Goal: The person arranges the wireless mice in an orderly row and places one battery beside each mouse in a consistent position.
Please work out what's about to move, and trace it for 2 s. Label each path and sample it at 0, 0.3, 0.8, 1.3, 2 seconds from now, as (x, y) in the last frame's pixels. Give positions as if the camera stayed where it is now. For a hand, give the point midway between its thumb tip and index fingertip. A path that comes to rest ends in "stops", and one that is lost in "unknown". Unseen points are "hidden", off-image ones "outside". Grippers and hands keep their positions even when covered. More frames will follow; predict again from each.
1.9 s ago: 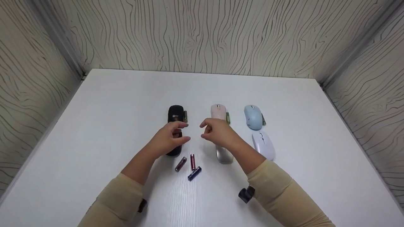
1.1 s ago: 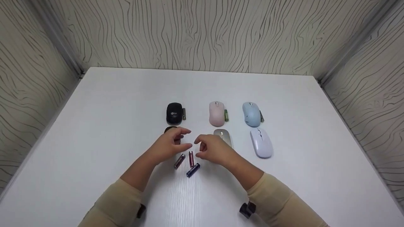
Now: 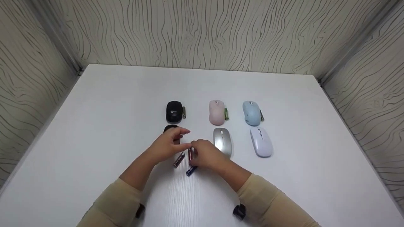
red battery: (190, 156) (190, 155) (191, 153) (190, 144) (185, 136)
left hand: (196, 144) (195, 144) (195, 143) (190, 139) (177, 129)
right hand: (195, 162) (197, 163) (197, 162) (195, 151) (190, 141)

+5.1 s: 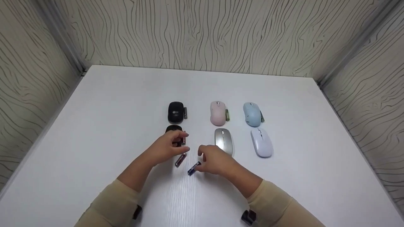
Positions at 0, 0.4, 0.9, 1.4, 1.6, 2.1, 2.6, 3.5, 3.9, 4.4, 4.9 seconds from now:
dark blue battery: (194, 168) (192, 169) (193, 167) (195, 166) (193, 165) (186, 164) (188, 163) (190, 161) (201, 150) (225, 139) (238, 136)
left hand: (194, 148) (195, 149) (195, 149) (196, 149) (196, 149) (196, 149) (197, 149) (197, 149) (201, 146) (213, 140) (225, 140)
right hand: (201, 168) (195, 174) (199, 173) (200, 172) (199, 171) (192, 167) (195, 169) (195, 167) (205, 157) (227, 146) (240, 143)

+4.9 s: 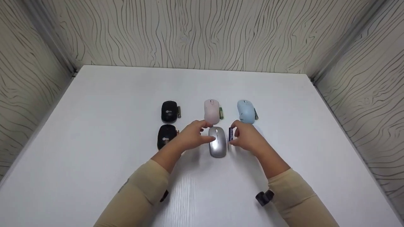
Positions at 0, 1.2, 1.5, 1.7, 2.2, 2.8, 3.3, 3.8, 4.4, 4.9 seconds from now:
red battery: (174, 159) (174, 159) (174, 159) (174, 159) (174, 159) (174, 159) (174, 159) (174, 160) (180, 159) (183, 158)
left hand: (219, 138) (218, 141) (218, 141) (216, 140) (210, 139) (199, 139) (190, 141) stops
right hand: (234, 141) (231, 147) (231, 146) (232, 144) (228, 141) (205, 148) (189, 158) (179, 162) (187, 165) (190, 165)

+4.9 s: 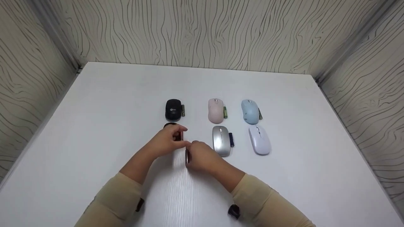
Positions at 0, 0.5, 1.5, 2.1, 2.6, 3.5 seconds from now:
red battery: (187, 156) (192, 152) (239, 128) (262, 125) (270, 129) (269, 138)
left hand: (194, 143) (193, 142) (219, 134) (233, 134) (233, 136) (226, 141)
right hand: (194, 164) (197, 159) (242, 135) (266, 132) (274, 136) (272, 143)

